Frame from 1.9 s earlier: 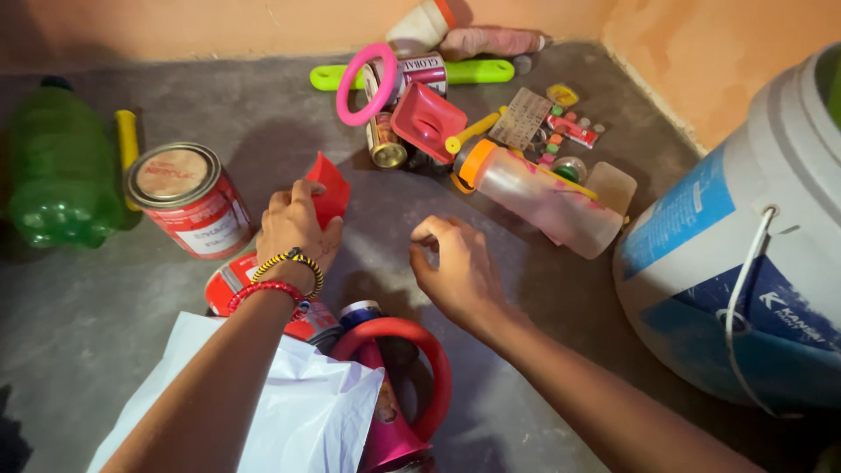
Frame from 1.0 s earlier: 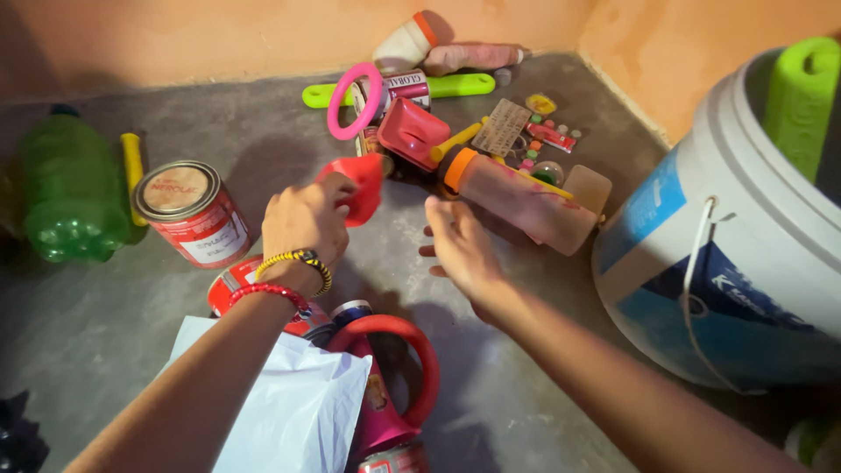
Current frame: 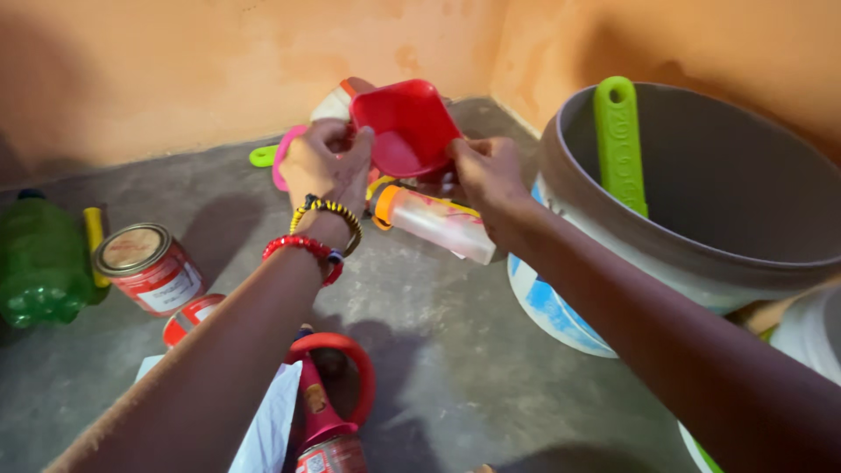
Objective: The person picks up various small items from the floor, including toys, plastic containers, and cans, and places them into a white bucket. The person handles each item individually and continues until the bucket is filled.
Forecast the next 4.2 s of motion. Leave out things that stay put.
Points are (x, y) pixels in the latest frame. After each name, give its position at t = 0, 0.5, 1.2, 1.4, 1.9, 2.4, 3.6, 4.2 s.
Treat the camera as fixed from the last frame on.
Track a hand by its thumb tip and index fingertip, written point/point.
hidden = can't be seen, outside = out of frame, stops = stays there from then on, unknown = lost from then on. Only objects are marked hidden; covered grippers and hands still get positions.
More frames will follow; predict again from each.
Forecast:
red square plastic bowl: (405, 127) (553, 84) (610, 180) (610, 197) hidden hidden hidden hidden
translucent water bottle with orange cap: (434, 221) (434, 221) (434, 221) (434, 221) (434, 221) (434, 221) (413, 216) (402, 245)
left hand: (367, 125)/(352, 128) (510, 89)/(501, 91) (584, 148)/(578, 143) (579, 157)/(582, 145) (534, 144)/(525, 135) (410, 177)/(392, 159) (389, 236)/(367, 213) (392, 235)/(358, 225)
right hand: (452, 143)/(435, 159) (606, 107)/(584, 110) (643, 197)/(645, 203) (637, 202)/(640, 209) (598, 135)/(598, 136) (468, 182)/(473, 146) (442, 257)/(449, 199) (416, 293)/(430, 249)

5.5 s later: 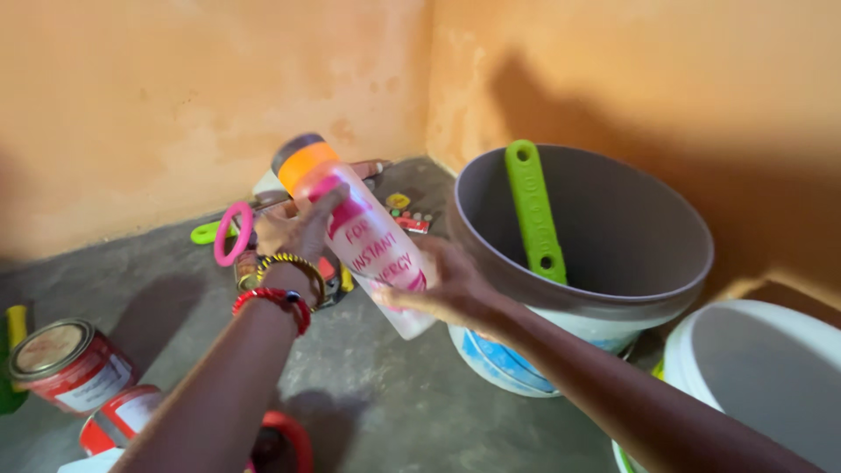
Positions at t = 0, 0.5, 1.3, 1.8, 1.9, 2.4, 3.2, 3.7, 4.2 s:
translucent water bottle with orange cap: (360, 236) (433, 133) (541, 191) (518, 273) (518, 273) hidden hidden hidden hidden
left hand: (344, 185)/(350, 186) (407, 90)/(393, 117) (543, 163)/(542, 170) (523, 186)/(501, 193) (520, 181)/(501, 184) (395, 185)/(390, 190) (295, 265)/(270, 258) (285, 317)/(256, 268) (289, 325)/(257, 282)
right hand: (378, 300)/(385, 272) (468, 221)/(485, 168) (562, 273)/(583, 235) (573, 283)/(560, 268) (565, 285)/(552, 273) (466, 189)/(471, 189) (359, 281)/(364, 269) (326, 310)/(325, 280) (323, 307)/(306, 273)

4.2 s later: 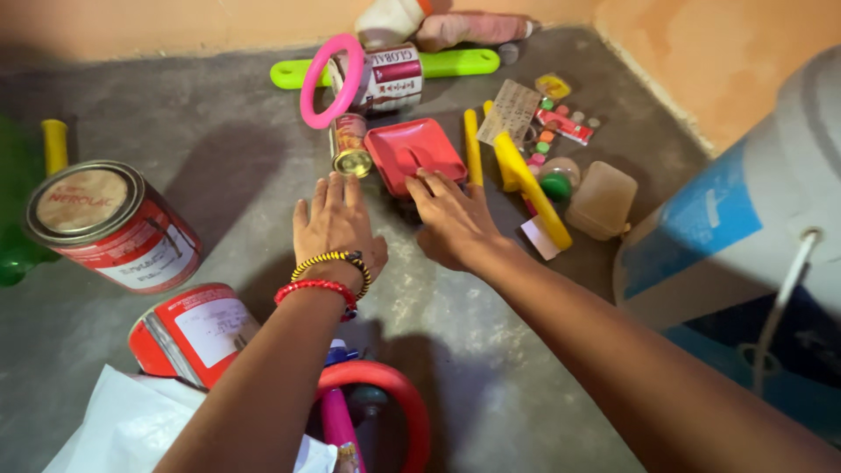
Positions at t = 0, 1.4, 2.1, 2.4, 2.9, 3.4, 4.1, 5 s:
red square plastic lid: (414, 155) (527, 164) outside outside outside hidden hidden hidden
white plastic bag: (138, 427) (138, 427) (138, 427) (138, 427) (138, 427) (138, 427) (138, 427) outside
red plastic ring: (371, 418) (371, 418) (371, 418) (371, 418) (371, 418) (371, 418) (371, 418) outside
left hand: (379, 246)/(346, 173) (418, 186)/(442, 171) outside outside outside outside (469, 247)/(449, 164) (303, 453)/(279, 399)
right hand: (427, 232)/(413, 178) (553, 237)/(539, 220) outside outside outside outside (581, 338)/(586, 331) (322, 436)/(317, 376)

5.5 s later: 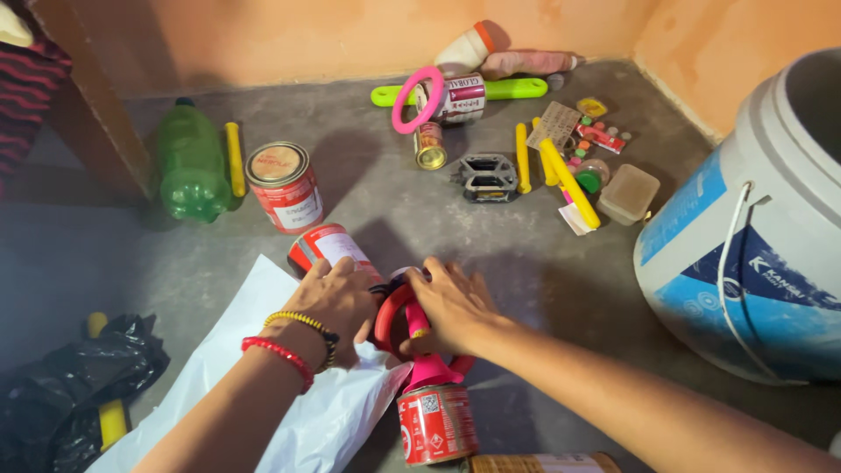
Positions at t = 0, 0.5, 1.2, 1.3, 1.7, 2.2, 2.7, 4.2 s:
white plastic bag: (282, 394) (258, 392) (286, 414) (292, 413) (288, 406) (284, 383) (383, 294) outside
red plastic ring: (423, 328) (441, 322) (485, 296) stops
pink toy horn: (420, 334) (443, 309) (480, 281) (495, 290) stops
left hand: (344, 367)/(353, 335) (315, 350)/(314, 354) (324, 333)/(316, 322) (316, 330)/(314, 312) (299, 339)/(299, 294) (294, 300)/(287, 270) (311, 240)/(283, 215) unknown
right hand: (411, 356)/(413, 281) (443, 328)/(428, 265) (463, 267)/(454, 221) (423, 271)/(419, 248) (351, 407)/(377, 358) (363, 309)/(346, 302) (448, 182)/(449, 153) outside

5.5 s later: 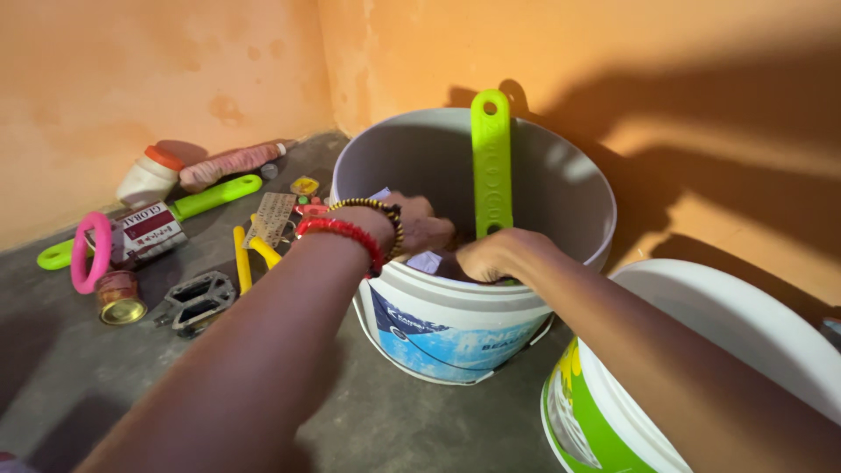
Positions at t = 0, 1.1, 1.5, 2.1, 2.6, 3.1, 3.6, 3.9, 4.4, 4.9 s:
white plastic bag: (423, 260) (455, 257) stops
red plastic ring: (210, 440) (210, 440) (210, 440) (210, 440) (210, 440) (209, 465) (199, 420) (191, 386) (39, 386) (33, 304)
pink toy horn: (207, 438) (207, 438) (207, 438) (207, 438) (207, 438) (207, 438) (224, 445) (247, 408) stops
left hand: (440, 231)/(421, 233) (138, 241)/(69, 184) (45, 360)/outside (89, 442)/(26, 395) (160, 457)/(125, 430) (165, 461)/(150, 424) (168, 429)/(147, 420) (144, 368)/(143, 382) (20, 354)/outside (46, 258)/(28, 239)
right hand: (457, 281)/(455, 273) (175, 231)/(198, 158) (91, 335)/(109, 257) (154, 454)/(139, 386) (189, 450)/(140, 418) (190, 433)/(157, 417) (208, 365)/(204, 353) (233, 339)/(245, 331) (131, 316)/(122, 288) (148, 228)/(149, 201)

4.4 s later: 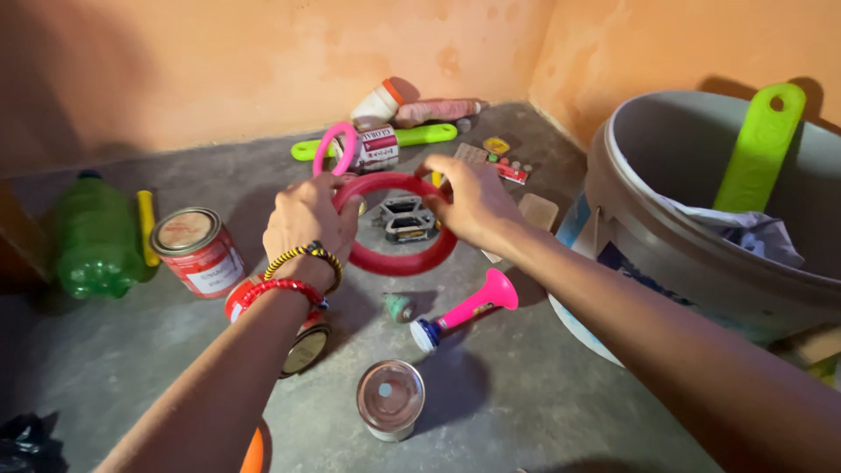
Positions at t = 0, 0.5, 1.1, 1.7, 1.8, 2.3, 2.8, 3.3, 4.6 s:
red plastic ring: (394, 223) (467, 156) (712, 118) outside outside (751, 224) (751, 224) (751, 224) hidden
left hand: (361, 201)/(344, 181) (416, 133)/(403, 117) (600, 97)/(580, 86) (697, 155)/(685, 137) (692, 176)/(683, 154) (684, 190)/(661, 146) (580, 150)/(560, 83) (396, 197)/(366, 128) (392, 324)/(369, 261)
right hand: (426, 199)/(424, 176) (495, 130)/(495, 110) (699, 100)/(700, 81) (782, 170)/(793, 150) (773, 190)/(782, 172) (760, 189)/(778, 173) (668, 130)/(693, 93) (463, 157)/(476, 111) (454, 330)/(439, 321)

